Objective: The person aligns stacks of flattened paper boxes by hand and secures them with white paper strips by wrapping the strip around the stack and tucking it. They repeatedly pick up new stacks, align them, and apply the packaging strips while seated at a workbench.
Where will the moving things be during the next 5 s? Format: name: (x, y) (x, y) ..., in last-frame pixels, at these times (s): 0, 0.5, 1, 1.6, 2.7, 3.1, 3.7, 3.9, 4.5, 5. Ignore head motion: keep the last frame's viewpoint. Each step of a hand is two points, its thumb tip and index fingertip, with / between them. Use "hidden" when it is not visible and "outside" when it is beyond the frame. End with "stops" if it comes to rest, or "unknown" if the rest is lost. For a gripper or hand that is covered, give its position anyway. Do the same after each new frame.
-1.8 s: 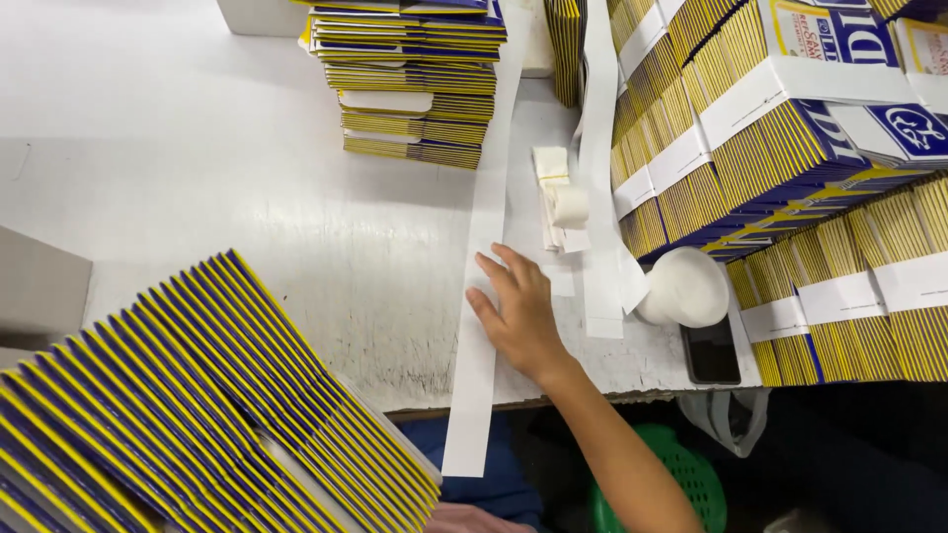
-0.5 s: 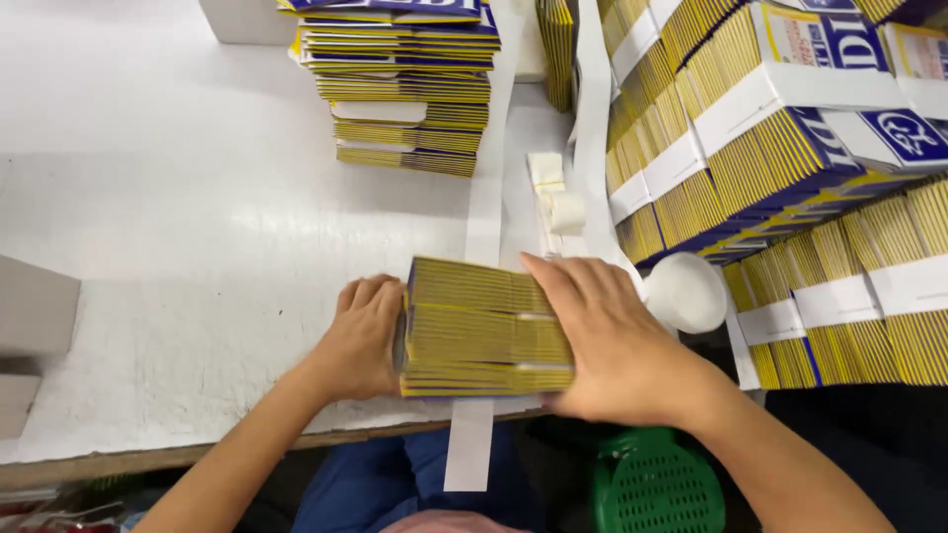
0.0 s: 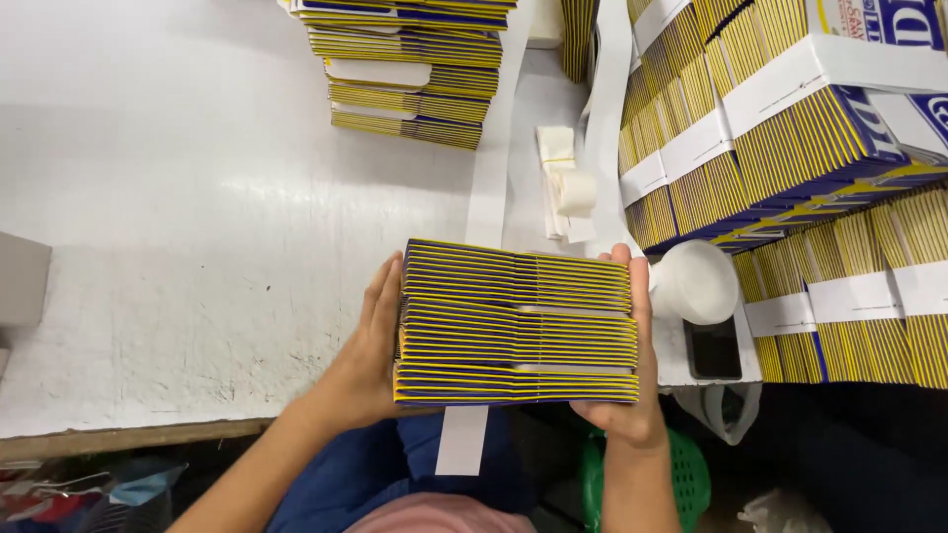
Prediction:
stack of flattened blue and yellow boxes: (518, 326) (506, 299) (497, 317) (504, 305) (484, 321) (490, 313) (489, 345) (493, 329) (488, 336) (500, 347)
left hand: (447, 386)/(399, 258) (438, 373)/(389, 249) (447, 373)/(379, 261) (423, 380)/(379, 254) (416, 368)/(408, 268) (413, 385)/(410, 267) (384, 395)/(388, 254) (400, 394)/(394, 238) (386, 395)/(428, 226) (382, 369)/(426, 269)
right hand: (569, 402)/(623, 261) (548, 381)/(602, 265) (535, 391)/(570, 325) (533, 384)/(562, 318) (533, 403)/(571, 245) (531, 386)/(554, 279) (493, 407)/(510, 346) (483, 386)/(503, 330) (504, 395)/(500, 366) (512, 386)/(507, 353)

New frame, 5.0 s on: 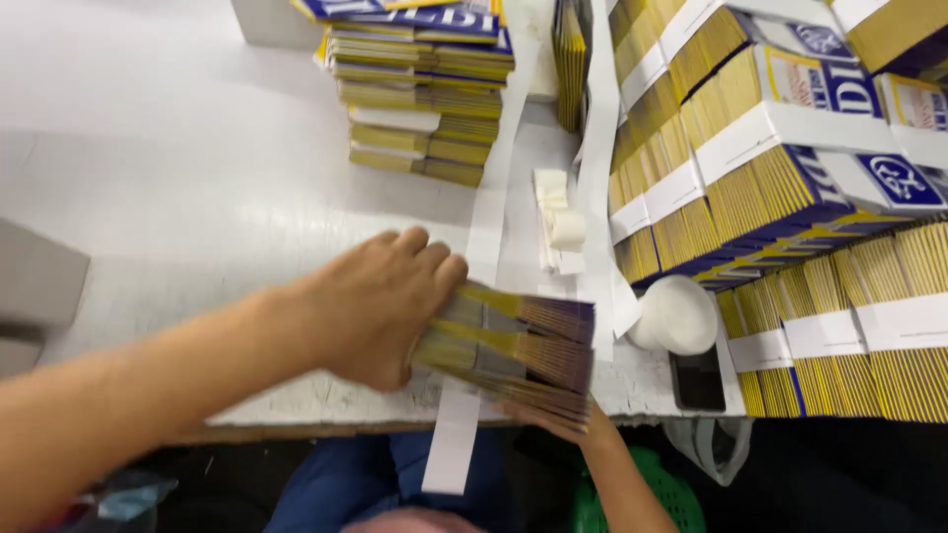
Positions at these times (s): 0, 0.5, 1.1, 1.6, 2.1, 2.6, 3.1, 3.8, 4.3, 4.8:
stack of flattened blue and yellow boxes: (501, 352) (503, 322) (506, 334) (505, 278) (499, 280) (498, 273) (499, 278) (501, 284) (502, 278) (501, 286)
long white paper strip: (483, 252) (483, 252) (483, 252) (483, 252) (483, 252) (483, 252) (483, 252) (483, 252) (486, 415) (507, 316)
left hand: (396, 357)/(440, 273) (439, 369)/(440, 291) (440, 366)/(438, 289) (447, 347)/(429, 304) (452, 352)/(399, 232) (448, 341)/(500, 220) (450, 337)/(497, 220) (468, 332)/(500, 220) (465, 330)/(501, 220) (463, 348)/(501, 226)
right hand: (510, 393)/(507, 364) (558, 387)/(571, 279) (545, 391)/(573, 279) (543, 252)/(535, 249) (527, 249)/(526, 251) (528, 246)/(522, 247) (509, 282)/(528, 224) (506, 435)/(487, 407) (515, 451)/(498, 432) (534, 278)/(541, 268)

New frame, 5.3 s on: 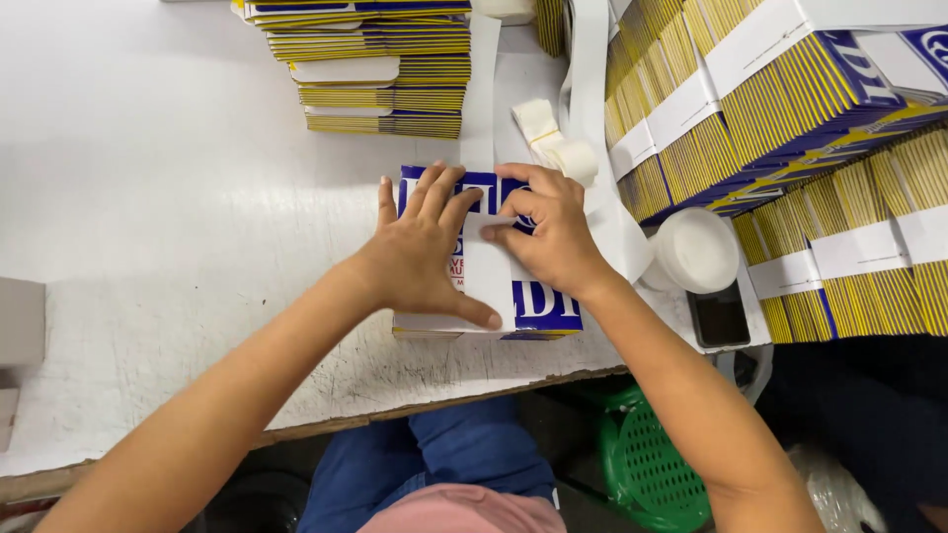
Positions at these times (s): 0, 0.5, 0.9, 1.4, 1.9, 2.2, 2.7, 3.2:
long white paper strip: (487, 278) (487, 287) (497, 284) (474, 369) stops
left hand: (491, 331)/(470, 192) (493, 325)/(469, 198) (471, 260)/(469, 200) (497, 301)/(468, 196) (498, 309)/(469, 202) (497, 313)/(470, 204) unknown
right hand: (485, 238)/(505, 231) (486, 237)/(503, 231) (504, 238)/(517, 229) (562, 449)/(549, 416) (565, 198)/(614, 150) (584, 137)/(620, 105) (559, 192)/(578, 156) (572, 143)/(564, 144)

